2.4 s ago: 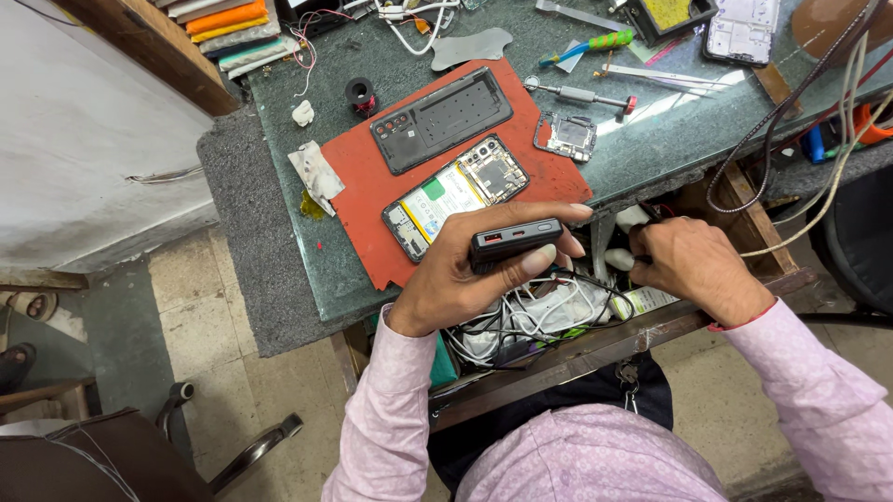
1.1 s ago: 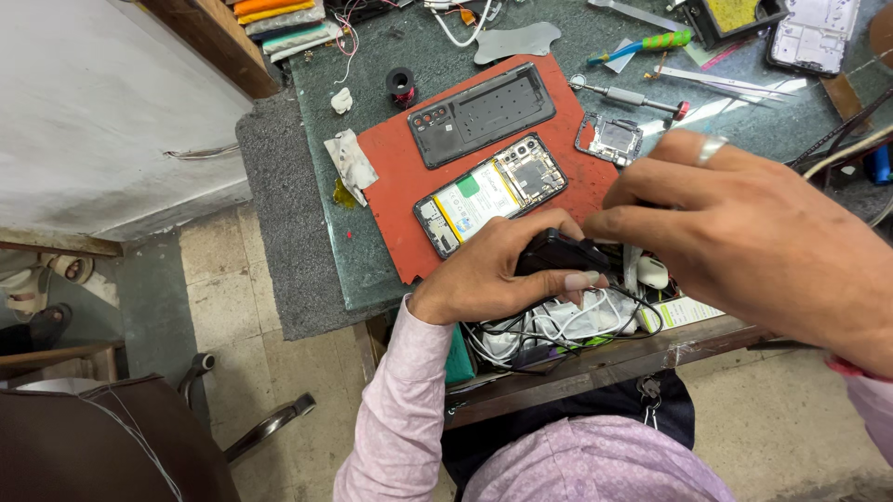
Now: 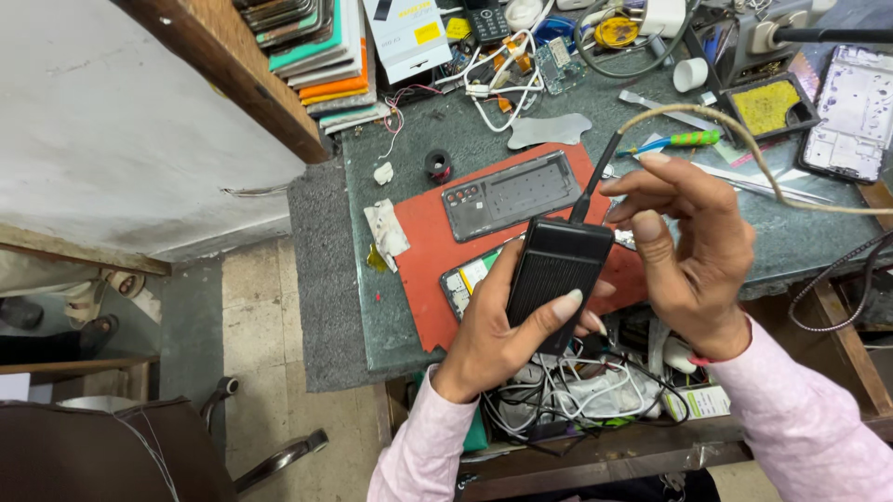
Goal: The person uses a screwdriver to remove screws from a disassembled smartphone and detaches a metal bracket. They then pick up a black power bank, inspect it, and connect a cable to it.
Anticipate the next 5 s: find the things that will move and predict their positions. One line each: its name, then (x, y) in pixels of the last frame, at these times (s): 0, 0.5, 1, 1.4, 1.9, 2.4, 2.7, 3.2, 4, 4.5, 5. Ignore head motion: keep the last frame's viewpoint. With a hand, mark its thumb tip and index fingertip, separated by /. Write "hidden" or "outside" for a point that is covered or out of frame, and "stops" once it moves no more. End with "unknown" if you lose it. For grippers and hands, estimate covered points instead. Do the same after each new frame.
black power bank: (558, 276) (574, 286) (571, 291) (558, 281) (556, 279) (568, 285) (582, 296) (587, 300) (573, 290) stops
beige charging cable with black plug: (737, 128) (762, 159) (772, 167) (750, 140) (739, 131) (758, 146) (788, 176) (818, 154) (817, 167) (813, 175) (829, 166)
left hand: (572, 297)/(569, 248) (586, 311)/(576, 259) (582, 313)/(578, 260) (571, 303)/(565, 244) (570, 300)/(564, 242) (579, 307)/(572, 248) (591, 320)/(570, 228) (594, 325)/(581, 228) (585, 314)/(558, 218) (585, 315)/(559, 218) (579, 310)/(547, 212)
right hand: (637, 213)/(651, 163) (621, 218)/(613, 205) (619, 227)/(610, 207) (624, 227)/(619, 199) (620, 226)/(607, 212) (630, 223)/(612, 208) (635, 219)/(614, 215) (674, 194)/(651, 209) (672, 199)/(652, 215) (664, 204)/(646, 218) (683, 211)/(660, 219)

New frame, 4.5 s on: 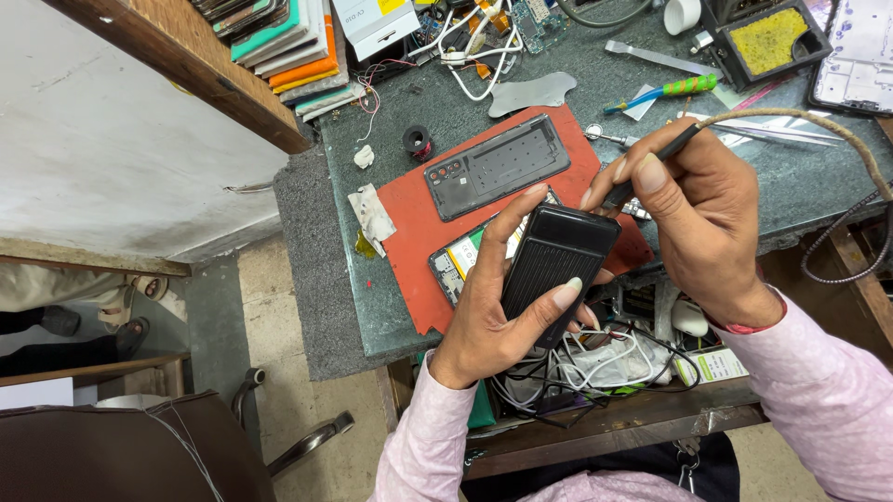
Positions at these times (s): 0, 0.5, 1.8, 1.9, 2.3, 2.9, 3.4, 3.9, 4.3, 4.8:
black power bank: (558, 266) (552, 264) (539, 263) (536, 262) (538, 262) (538, 261) (538, 260) (566, 269) stops
beige charging cable with black plug: (812, 119) (829, 106) (780, 189) (777, 188) (773, 178) (769, 175) (769, 173) (789, 159) (783, 167) (759, 157)
left hand: (572, 290)/(540, 190) (564, 286)/(526, 185) (558, 286)/(514, 200) (556, 285)/(511, 194) (556, 284)/(514, 192) (557, 282)/(516, 189) (555, 278)/(509, 182) (578, 300)/(569, 228) (584, 303)/(580, 226) (579, 305)/(583, 222)
right hand: (647, 166)/(631, 182) (666, 172)/(645, 182) (607, 228)/(601, 207) (606, 226)/(600, 205) (610, 224)/(607, 198) (610, 223)/(607, 196) (609, 221)/(606, 194) (647, 197)/(649, 185) (638, 221)/(637, 207) (628, 226)/(624, 217)

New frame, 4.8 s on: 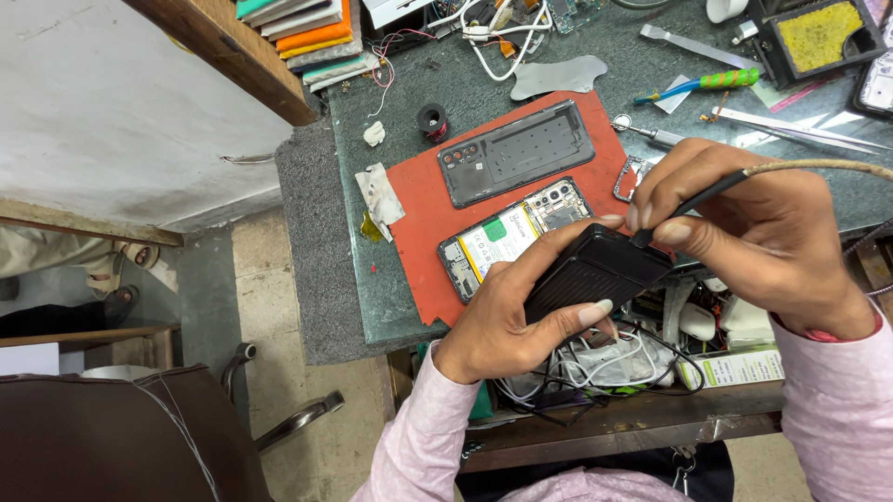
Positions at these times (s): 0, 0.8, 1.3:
black power bank: (593, 275) (579, 284) (12, 374)
beige charging cable with black plug: (816, 165) (798, 120) (850, 103)
left hand: (601, 309)/(610, 221) (573, 316)/(579, 244) outside
right hand: (662, 229)/(657, 219) (725, 153)/(712, 149) (804, 108)/(768, 116)

